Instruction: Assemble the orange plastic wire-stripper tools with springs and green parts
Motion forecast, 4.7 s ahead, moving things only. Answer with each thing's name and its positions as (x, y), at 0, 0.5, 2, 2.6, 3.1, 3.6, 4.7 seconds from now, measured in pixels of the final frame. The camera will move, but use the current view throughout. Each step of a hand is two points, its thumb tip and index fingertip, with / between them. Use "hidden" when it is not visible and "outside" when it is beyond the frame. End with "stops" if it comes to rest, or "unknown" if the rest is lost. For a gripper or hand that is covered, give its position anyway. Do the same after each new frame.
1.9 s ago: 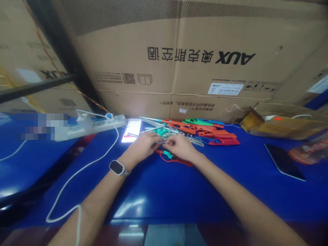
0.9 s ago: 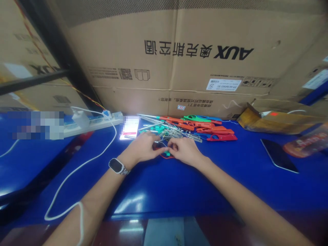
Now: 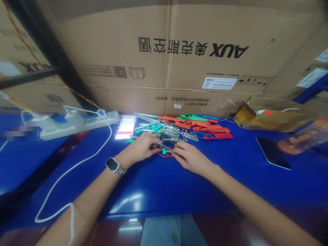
left hand: (162, 149)/(158, 150) (161, 147)/(159, 151) (165, 152)/(166, 152) (160, 148)/(158, 151) stops

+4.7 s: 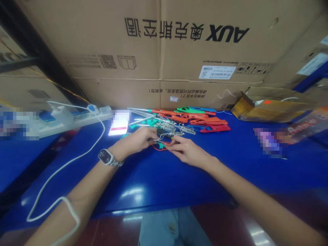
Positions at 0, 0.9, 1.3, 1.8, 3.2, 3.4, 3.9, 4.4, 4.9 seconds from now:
left hand: (158, 141)/(156, 147) (157, 141)/(155, 144) (158, 140)/(154, 144) (159, 140)/(154, 144) (162, 150)/(163, 148) (161, 148)/(163, 148) (159, 142)/(157, 147) (160, 143)/(159, 146) (161, 143)/(157, 148)

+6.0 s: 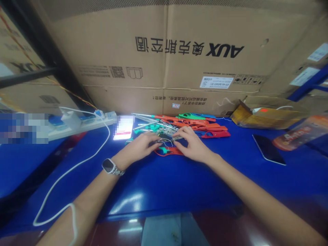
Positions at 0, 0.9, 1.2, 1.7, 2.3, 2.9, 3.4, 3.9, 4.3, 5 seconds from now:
orange plastic tool body with green trigger: (168, 151) (168, 152) (169, 154) (169, 155) (171, 157) (174, 156) stops
left hand: (161, 144)/(163, 145) (162, 146)/(162, 148) (161, 147)/(163, 149) (161, 149)/(165, 148) (164, 149)/(165, 149) (165, 149)/(167, 144) (164, 148)/(169, 142) (165, 148)/(170, 143) (165, 148)/(170, 146) (165, 148)/(170, 147)
right hand: (175, 143)/(172, 139) (175, 147)/(174, 148) (175, 149)/(173, 150) (176, 152)/(173, 152) (176, 151)/(174, 151) (173, 139)/(168, 138) (179, 146)/(173, 138) (175, 148)/(171, 144) (173, 145)/(171, 143) (174, 139)/(173, 140)

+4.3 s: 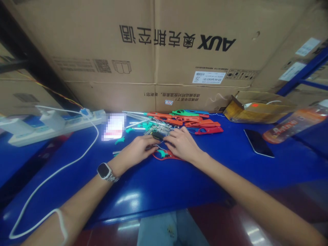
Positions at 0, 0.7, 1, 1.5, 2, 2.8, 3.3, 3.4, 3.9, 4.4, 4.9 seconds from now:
thin white wire: (160, 147) (160, 147) (160, 147) (160, 148) (162, 152) (164, 151) (167, 148) hidden hidden hidden hidden
small metal spring part: hidden hidden hidden hidden (173, 141) (169, 145) (174, 144) (174, 141) (171, 147) (175, 143) (174, 146)
left hand: (158, 147)/(163, 144) (158, 147)/(163, 145) (159, 147)/(163, 146) (158, 148)/(158, 148) (163, 165)/(160, 152) (165, 163)/(161, 155) (164, 160)/(163, 152) stops
right hand: (166, 143)/(164, 141) (167, 137)/(166, 138) (164, 140)/(163, 140) (167, 147)/(167, 148) (171, 152)/(169, 154) (169, 153)/(170, 153) (176, 147)/(171, 145) (178, 143)/(171, 138) (173, 149)/(174, 148) (178, 145)/(170, 139) (173, 148)/(174, 149)

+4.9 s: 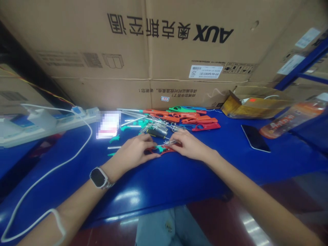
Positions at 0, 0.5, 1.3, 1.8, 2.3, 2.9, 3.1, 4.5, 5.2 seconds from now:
left hand: (160, 156)/(158, 148) (159, 156)/(157, 149) (159, 156)/(157, 148) (159, 156)/(157, 148) (155, 149)/(158, 145) (153, 146)/(155, 149) (151, 151)/(154, 153) (157, 151)/(157, 145) (157, 151)/(156, 147)

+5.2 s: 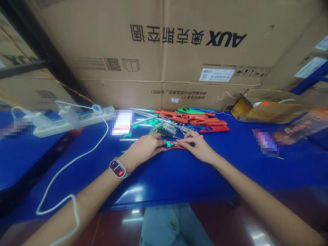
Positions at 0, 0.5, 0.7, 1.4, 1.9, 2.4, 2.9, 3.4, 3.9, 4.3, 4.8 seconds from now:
orange plastic tool body with green trigger: (171, 146) (172, 145) (173, 145) (176, 145) (177, 146) (173, 144) (164, 146) stops
left hand: (165, 149)/(165, 145) (164, 148)/(165, 145) (167, 149)/(168, 142) (173, 144)/(173, 144) (173, 150)/(176, 144) (171, 148)/(177, 147) (155, 136)/(157, 135) (157, 141)/(160, 143) (155, 142)/(155, 146) (151, 143)/(152, 148) (145, 147)/(151, 144)
right hand: (179, 143)/(175, 142) (181, 141)/(180, 144) (181, 142)/(179, 144) (180, 143)/(180, 145) (180, 143)/(180, 145) (175, 136)/(174, 139) (169, 140)/(168, 142) stops

